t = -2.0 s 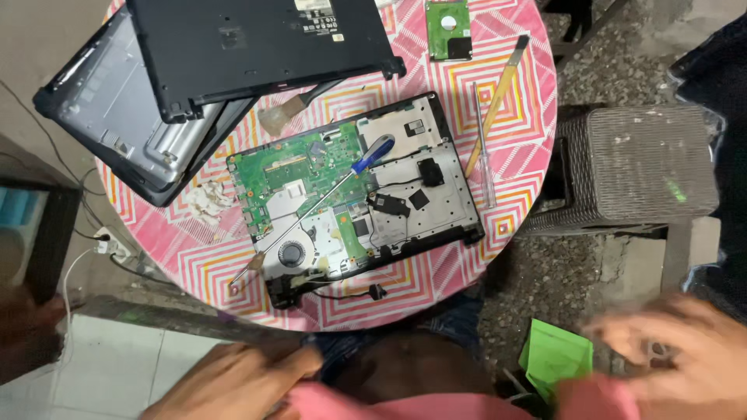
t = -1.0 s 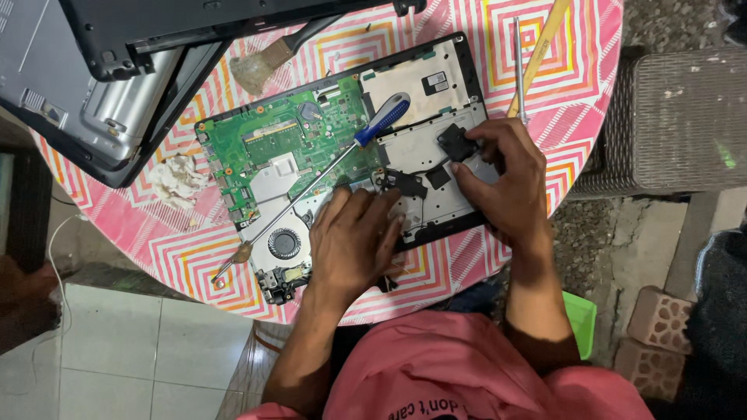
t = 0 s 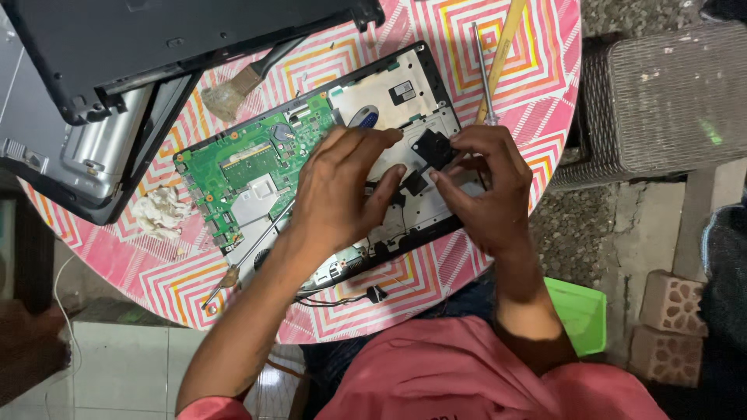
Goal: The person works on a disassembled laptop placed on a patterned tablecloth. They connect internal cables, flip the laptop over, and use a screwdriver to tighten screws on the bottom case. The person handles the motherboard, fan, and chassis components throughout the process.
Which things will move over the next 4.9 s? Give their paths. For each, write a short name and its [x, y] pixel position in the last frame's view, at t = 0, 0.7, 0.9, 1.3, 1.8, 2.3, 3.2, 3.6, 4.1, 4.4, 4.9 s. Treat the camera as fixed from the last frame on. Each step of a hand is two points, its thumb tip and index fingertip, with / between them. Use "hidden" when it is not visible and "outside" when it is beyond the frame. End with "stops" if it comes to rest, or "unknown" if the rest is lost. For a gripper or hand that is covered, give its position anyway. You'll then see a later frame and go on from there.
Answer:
black laptop speaker module: [433, 149] [419, 69] [423, 70] [423, 70] [425, 75] stops
left hand: [398, 166]/[400, 137] [407, 66]/[410, 55] [408, 72]/[414, 55] [407, 65]/[415, 50] [411, 64]/[435, 53] [410, 64]/[430, 57] [405, 75]/[423, 56] [414, 81]/[421, 61] [418, 86]/[421, 53] [413, 83]/[423, 57] [411, 82]/[428, 52]
right hand: [432, 166]/[453, 144] [420, 194]/[431, 180] [420, 193]/[427, 179] [418, 193]/[425, 182] [420, 193]/[426, 184] stops

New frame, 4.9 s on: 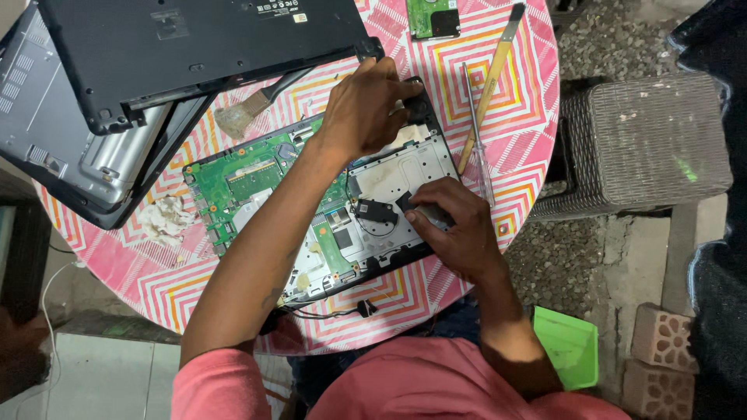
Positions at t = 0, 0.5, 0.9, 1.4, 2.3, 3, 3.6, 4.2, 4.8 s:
black laptop speaker module: [416, 106] [413, 107] [378, 100] [352, 146] [420, 111] stops
black laptop speaker module: [377, 211] [377, 211] [380, 211] [424, 179] [439, 175] [431, 175] [429, 177] [446, 180] [447, 179]
left hand: [406, 111]/[422, 86] [402, 118]/[415, 89] [368, 113]/[381, 84] [326, 154]/[331, 135] [415, 117]/[417, 102] [413, 106]/[406, 87] [412, 108]/[416, 76] [414, 109]/[414, 82] [417, 107]/[404, 90]
right hand: [409, 212]/[412, 204] [411, 209]/[414, 203] [384, 225]/[389, 201] [423, 188]/[439, 181] [421, 181]/[428, 160] [414, 176]/[418, 155] [414, 178]/[414, 157] [429, 166]/[428, 162] [431, 165]/[427, 164]

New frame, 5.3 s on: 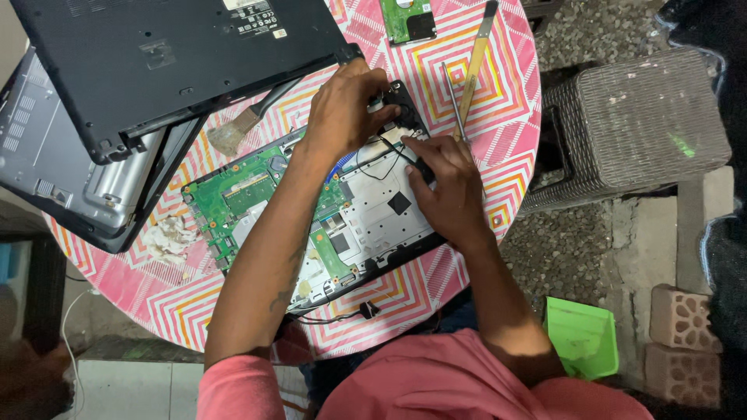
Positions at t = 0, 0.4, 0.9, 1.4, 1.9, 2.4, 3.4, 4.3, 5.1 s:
left hand: [397, 111]/[380, 98] [399, 114]/[385, 100] [399, 118]/[385, 97] [402, 113]/[393, 93] [400, 113]/[394, 93] [402, 114]/[395, 99] [401, 114]/[395, 99] [391, 111]/[393, 92] [382, 105]/[379, 94]
right hand: [411, 165]/[405, 137] [414, 161]/[407, 149] [419, 155]/[412, 147] [430, 152]/[422, 134] [421, 160]/[416, 140] [412, 166]/[410, 150] [416, 159]/[415, 149] [417, 162]/[413, 151] [414, 168]/[404, 159]

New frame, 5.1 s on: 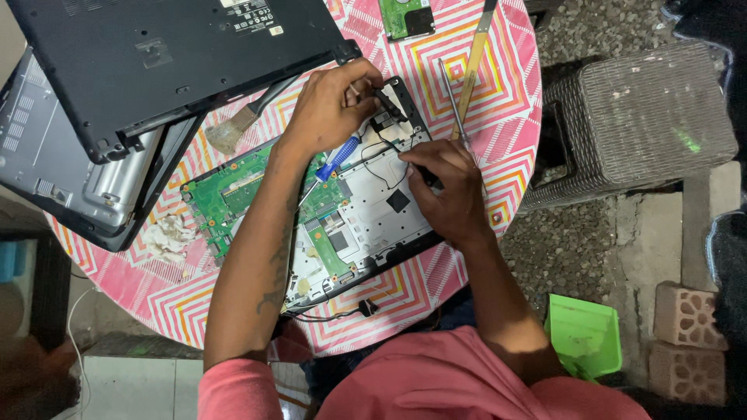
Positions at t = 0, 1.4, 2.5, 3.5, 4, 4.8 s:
black laptop speaker module: [390, 106] [396, 107] [395, 108] [328, 252] [354, 257] [351, 258]
black laptop speaker module: [427, 176] [414, 182] [433, 178] [415, 177] [403, 217] [395, 223]
left hand: [380, 102]/[377, 91] [385, 103]/[396, 88] [386, 113]/[391, 98] [328, 262]/[322, 245] [351, 267]/[346, 253] [376, 288]/[362, 280]
right hand: [412, 166]/[402, 157] [400, 179]/[393, 165] [410, 166]/[407, 158] [394, 194]/[399, 166] [382, 215]/[387, 199] [378, 209]/[383, 207]

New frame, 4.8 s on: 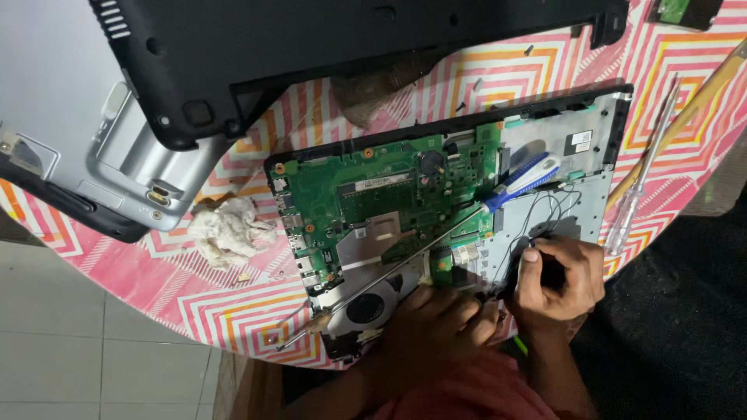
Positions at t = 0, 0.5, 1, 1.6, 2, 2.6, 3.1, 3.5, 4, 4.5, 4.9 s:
black laptop speaker module: [450, 263] [451, 265] [438, 255] stops
black laptop speaker module: [549, 268] [543, 263] [518, 251] [495, 272] [483, 276] [477, 273] [476, 273] [493, 281] [504, 254] stops
long blue-handled screwdriver: [426, 247] [426, 247] [412, 190] [404, 186] [388, 171] [174, 166] [270, 199] [289, 172] [304, 164] [301, 158] [311, 149]
clear-handled tester screwdriver: [643, 169] [643, 169] [643, 169] [643, 169] [643, 169] [643, 169] [643, 169] [643, 169] [620, 193] [623, 190] [619, 203]
left hand: [500, 322]/[494, 310] [479, 278]/[483, 267] [362, 219]/[354, 216] [351, 223]/[344, 229] [340, 223]/[333, 230] [218, 224]/[242, 229] [243, 252]/[252, 267] [263, 217]/[254, 233] [284, 208]/[275, 205] [268, 202]/[272, 201] [277, 197]/[279, 195]
right hand: [538, 246]/[540, 245] [529, 243]/[537, 241] [500, 234]/[508, 233] [473, 258]/[482, 254] [455, 263]/[460, 258] [452, 263]/[458, 257] [454, 261]/[457, 257] [473, 269]/[475, 269] [619, 250]/[626, 249] [597, 242]/[610, 243] [603, 231]/[611, 241]

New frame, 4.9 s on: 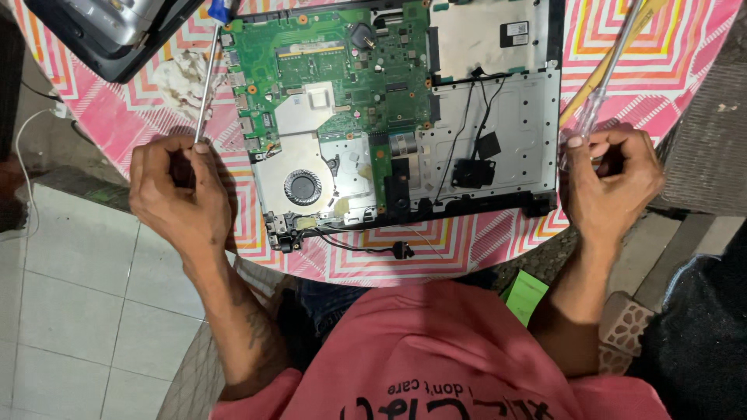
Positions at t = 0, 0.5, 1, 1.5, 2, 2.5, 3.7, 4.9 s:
long blue-handled screwdriver: [209, 77] [205, 95] [205, 100] [210, 101] [201, 97] stops
left hand: [189, 147]/[191, 145] [198, 141]/[192, 150] [198, 140]/[190, 148] [213, 142]/[199, 144] [216, 136]/[196, 146] stops
right hand: [583, 130]/[592, 140] [594, 136]/[594, 142] [594, 135]/[592, 145] [597, 141]/[596, 143] [614, 136]/[598, 156] [602, 133]/[593, 148] [595, 132]/[593, 145] [600, 134]/[595, 137]

